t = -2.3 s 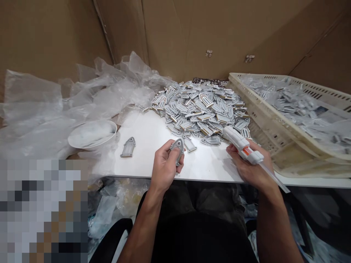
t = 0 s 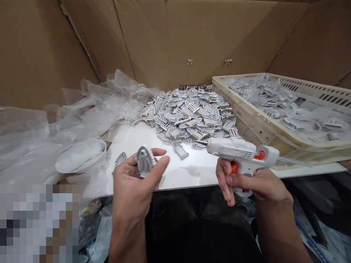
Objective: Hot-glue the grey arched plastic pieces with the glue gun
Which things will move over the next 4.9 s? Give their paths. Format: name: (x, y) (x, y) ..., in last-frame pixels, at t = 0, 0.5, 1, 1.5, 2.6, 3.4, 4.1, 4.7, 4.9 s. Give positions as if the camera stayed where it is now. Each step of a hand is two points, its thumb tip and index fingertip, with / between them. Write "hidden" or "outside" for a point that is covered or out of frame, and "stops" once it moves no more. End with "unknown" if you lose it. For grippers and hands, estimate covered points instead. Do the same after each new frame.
white hot glue gun: (241, 156) (235, 160) (234, 161) (237, 158) (239, 156) (220, 152) (190, 150) (159, 164) (153, 171)
grey arched plastic piece: (144, 161) (164, 161) (161, 162) (157, 157) (161, 157) (110, 199) (105, 216) (87, 233) (88, 233)
small clear plastic bag: (97, 180) (97, 180) (97, 180) (97, 180) (97, 180) (97, 180) (97, 180) (94, 189) (103, 188)
left hand: (169, 156)/(162, 153) (186, 155)/(182, 152) (182, 154)/(178, 158) (171, 164)/(157, 150) (160, 155)/(157, 151) (122, 183)/(121, 181) (121, 194)/(113, 196) (90, 206)/(88, 204) unknown
right hand: (225, 180)/(226, 177) (220, 188)/(221, 187) (220, 188)/(221, 185) (221, 185)/(222, 187) (224, 182)/(228, 180) (206, 179)/(210, 178) (179, 181)/(184, 176) (153, 201)/(157, 196) (145, 210)/(150, 205)

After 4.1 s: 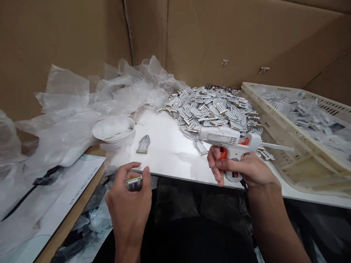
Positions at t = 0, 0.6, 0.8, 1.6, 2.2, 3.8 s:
white hot glue gun: (229, 141) (196, 147) (190, 151) (201, 160) (209, 166) (223, 169)
grey arched plastic piece: (133, 181) (116, 191) (119, 191) (131, 189) (134, 190) (130, 185)
small clear plastic bag: (118, 155) (120, 157) (127, 158) (165, 164) (168, 167) (160, 159)
left hand: (149, 167)/(140, 167) (122, 169)/(117, 168) unknown
right hand: (213, 166)/(215, 165) (186, 178)/(188, 175) (179, 183)/(181, 181) (196, 191)/(195, 192) (202, 199)/(203, 201) (217, 201)/(220, 198)

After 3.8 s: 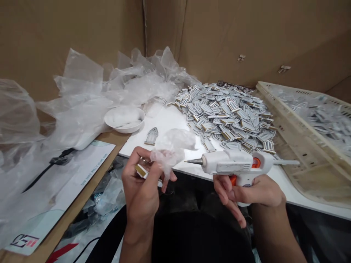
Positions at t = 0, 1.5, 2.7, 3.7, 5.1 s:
white hot glue gun: (237, 165) outside (274, 173) (287, 172) (295, 169)
grey arched plastic piece: (142, 171) (166, 121) (204, 150) (198, 146) (206, 151)
small clear plastic bag: (173, 148) (174, 109) stops
left hand: (165, 158)/(155, 163) (181, 115)/(175, 115) (221, 146)/(212, 150) (221, 154)/(217, 146) (221, 150)/(207, 140)
right hand: (229, 196)/(232, 194) outside/(334, 172) (280, 182)/(241, 187) (305, 183)/(266, 194) (307, 181)/(274, 191)

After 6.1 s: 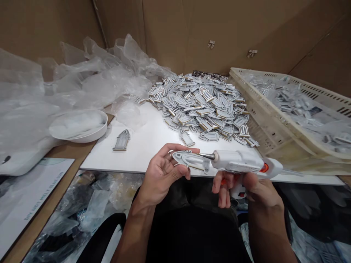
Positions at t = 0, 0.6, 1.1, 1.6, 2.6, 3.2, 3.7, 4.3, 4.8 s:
white hot glue gun: (245, 165) (244, 171) (255, 174) (251, 180) (247, 176) (247, 176) (249, 178) (252, 196) (231, 208)
grey arched plastic piece: (191, 160) (189, 167) (179, 158) (181, 170) (183, 170) (183, 174) (183, 176) (183, 174) (176, 166)
left hand: (190, 166)/(188, 151) (177, 160)/(191, 142) (181, 168)/(174, 154) (188, 179)/(180, 163) (194, 178)/(185, 167) (193, 180)/(185, 170) (193, 180)/(188, 173) (188, 178)/(189, 175) (184, 171)/(177, 163)
right hand: (251, 179)/(217, 190) (239, 188)/(212, 185) (248, 190)/(222, 185) (240, 200)/(216, 189) (237, 196)/(213, 184) (237, 196)/(213, 183) (230, 195)/(215, 191) (221, 199)/(228, 213) (210, 207)/(210, 204)

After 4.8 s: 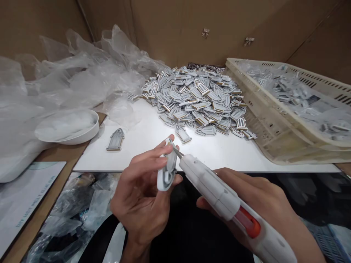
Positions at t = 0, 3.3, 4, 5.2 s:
white hot glue gun: (228, 205) (216, 153) (168, 149) (150, 147)
grey arched plastic piece: (168, 166) hidden (131, 151) (164, 152)
right hand: (206, 205)/(207, 202) (220, 151)/(220, 149) (190, 155)/(174, 146) (184, 141)/(184, 144)

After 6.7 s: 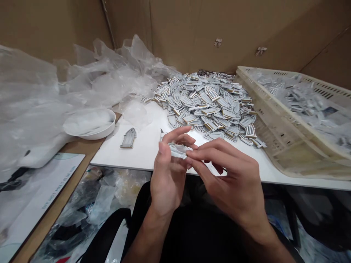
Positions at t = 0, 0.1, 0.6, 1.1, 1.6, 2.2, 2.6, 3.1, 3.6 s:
grey arched plastic piece: (178, 150) (177, 151) (178, 156) (185, 164) (179, 175) (176, 160) (174, 155) (177, 156) (174, 157)
left hand: (160, 139)/(189, 131) (155, 140)/(187, 130) (153, 143)/(187, 123) (164, 147)/(204, 134) (154, 146)/(212, 147) (156, 128)/(192, 116) (155, 125)/(187, 105) (162, 129)/(188, 106) (158, 131)/(190, 107)
right hand: (192, 156)/(188, 159) (193, 157)/(187, 159) (203, 156)/(206, 161) unknown

